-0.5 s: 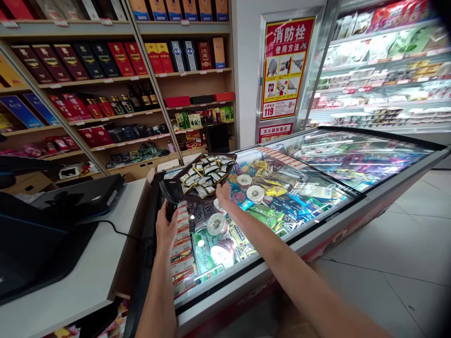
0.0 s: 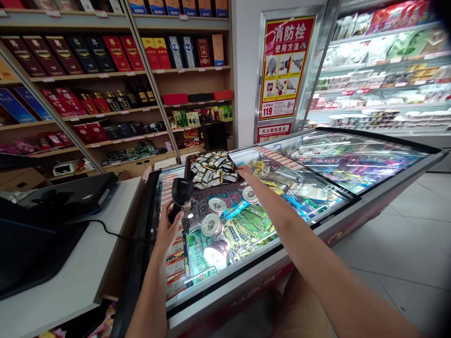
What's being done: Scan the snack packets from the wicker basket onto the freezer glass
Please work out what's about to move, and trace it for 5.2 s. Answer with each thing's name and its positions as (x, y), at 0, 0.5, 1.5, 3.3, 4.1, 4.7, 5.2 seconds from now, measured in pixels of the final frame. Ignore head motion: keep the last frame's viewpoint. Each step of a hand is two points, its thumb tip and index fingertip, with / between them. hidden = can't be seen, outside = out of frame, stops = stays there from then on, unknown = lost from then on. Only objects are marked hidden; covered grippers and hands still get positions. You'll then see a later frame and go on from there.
black handheld barcode scanner: (180, 193) (200, 205) (220, 219) (213, 208) (202, 167) (208, 171) (211, 170)
black-and-gold snack packet: hidden hidden hidden (220, 180) (237, 172) stops
left hand: (183, 211)/(177, 200) (198, 218)/(194, 210) (193, 152)/(199, 181) (211, 219)/(208, 209) (206, 180)/(201, 188) (214, 182)/(208, 188) (216, 183)/(209, 188)

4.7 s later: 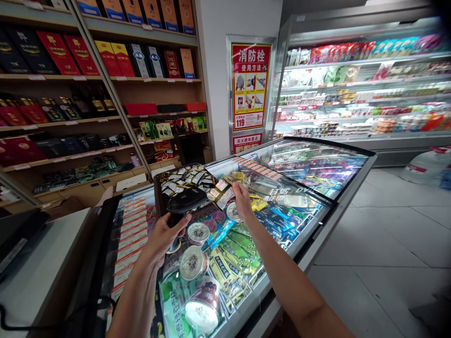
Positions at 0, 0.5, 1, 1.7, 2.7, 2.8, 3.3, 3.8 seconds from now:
black handheld barcode scanner: (185, 204) (189, 203) (181, 202) (179, 205) (193, 205) (193, 204) (174, 203) (170, 206)
black-and-gold snack packet: (222, 193) (223, 193) (255, 182) hidden hidden hidden hidden hidden
black-and-gold snack packet: hidden hidden (215, 193) (220, 188) (240, 185) (253, 188) hidden hidden
left hand: (194, 215)/(186, 223) (197, 216)/(188, 222) (190, 212)/(183, 220) (190, 216)/(184, 219) (199, 217)/(190, 224) (198, 217)/(189, 223) (186, 216)/(177, 220) (182, 216)/(176, 220)
right hand: (234, 183)/(235, 192) (234, 182)/(233, 190) (249, 183)/(251, 188) (229, 184)/(229, 190) (250, 182)/(246, 185) (259, 183)/(255, 185) (218, 191)/(218, 189) (208, 201)/(212, 192)

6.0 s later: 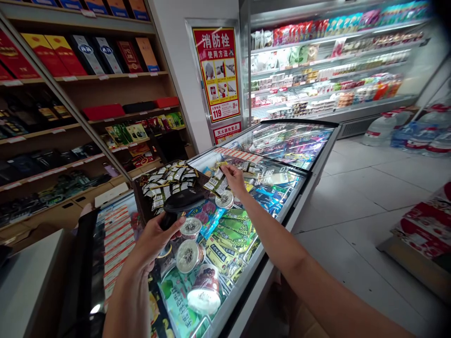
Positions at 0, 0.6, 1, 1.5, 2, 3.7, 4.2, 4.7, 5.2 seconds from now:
black handheld barcode scanner: (182, 203) (181, 202) (164, 203) (145, 204) (144, 207) (150, 205) (122, 213) (119, 214) (156, 207)
black-and-gold snack packet: (216, 182) (225, 174) (227, 170) hidden hidden hidden hidden hidden hidden
black-and-gold snack packet: hidden hidden hidden (184, 189) (180, 193) (231, 173) hidden hidden hidden
black-and-gold snack packet: hidden hidden hidden hidden hidden hidden hidden (165, 198) (209, 183)
right hand: (222, 167)/(219, 169) (235, 165)/(231, 169) (225, 174)/(229, 171) (191, 188)/(189, 187) (176, 191)/(183, 186) (233, 173)/(237, 175) (189, 184)/(189, 180) (157, 191)/(166, 188) (209, 179)/(215, 185)

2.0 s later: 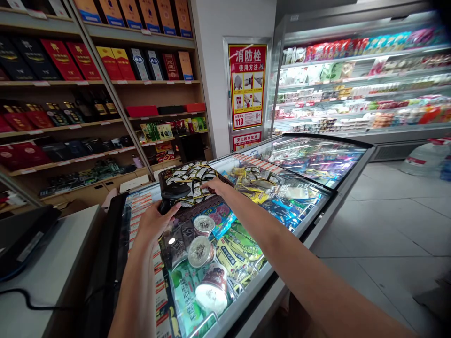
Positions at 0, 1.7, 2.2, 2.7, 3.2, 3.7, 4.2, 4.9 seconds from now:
black handheld barcode scanner: (173, 193) (180, 192) (157, 194) (156, 194) (185, 194) (191, 193) (187, 193) (162, 194)
black-and-gold snack packet: (201, 189) (251, 178) hidden hidden hidden hidden hidden hidden
black-and-gold snack packet: hidden hidden hidden (188, 190) (230, 182) (226, 186) (246, 177) hidden
left hand: (182, 203)/(174, 206) (190, 203)/(179, 205) (167, 204)/(161, 209) (167, 205)/(160, 207) (194, 208)/(184, 210) (201, 207)/(191, 209) (196, 207)/(187, 209) (174, 205)/(164, 212)
right hand: (198, 186)/(204, 182) (253, 177)/(257, 180) (211, 181)/(211, 177) (182, 182)/(190, 182) (231, 179)/(235, 186) (230, 180)/(233, 187) (251, 175)/(251, 180) (193, 192)/(202, 187)

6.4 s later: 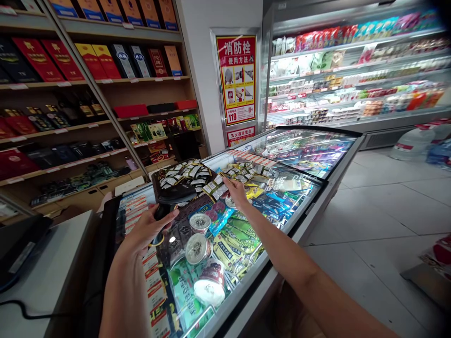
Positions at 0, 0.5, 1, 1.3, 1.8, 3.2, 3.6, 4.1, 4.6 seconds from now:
black handheld barcode scanner: (173, 196) (173, 196) (144, 201) (130, 203) (135, 203) (169, 199) (162, 200) (134, 203) (150, 203)
black-and-gold snack packet: (216, 189) (233, 174) hidden hidden hidden hidden hidden hidden hidden
black-and-gold snack packet: hidden hidden hidden (181, 196) (184, 192) (206, 189) (235, 180) hidden hidden
left hand: (182, 210)/(173, 216) (182, 211)/(172, 214) (157, 212)/(150, 215) (143, 215)/(138, 220) (147, 216)/(142, 218) (176, 215)/(168, 217) (171, 214)/(161, 218) (146, 215)/(143, 217) (160, 213)/(156, 216)
right hand: (223, 178)/(223, 188) (238, 172)/(235, 178) (228, 180)/(228, 178) (184, 192)/(190, 192) (180, 192)/(184, 187) (215, 183)/(215, 187) (233, 179)/(234, 182) (198, 176)/(204, 171) (198, 171)/(199, 170)

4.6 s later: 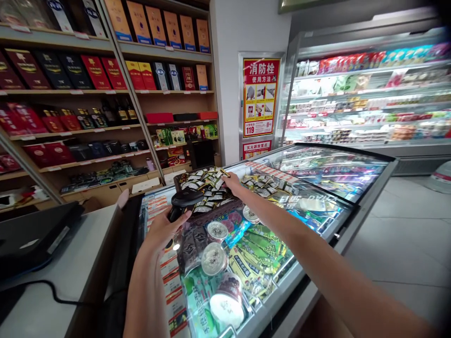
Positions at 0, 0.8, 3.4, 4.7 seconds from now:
black handheld barcode scanner: (185, 200) (208, 200) (211, 199) (177, 198)
black-and-gold snack packet: (218, 179) (244, 198) hidden hidden
black-and-gold snack packet: hidden hidden (244, 195) (260, 187)
left hand: (195, 211)/(187, 214) (216, 215)/(204, 218) (218, 213)/(207, 214) (190, 213)/(176, 217)
right hand: (222, 176)/(223, 175) (255, 191)/(254, 195) (255, 189)/(255, 193) (258, 189)/(259, 192)

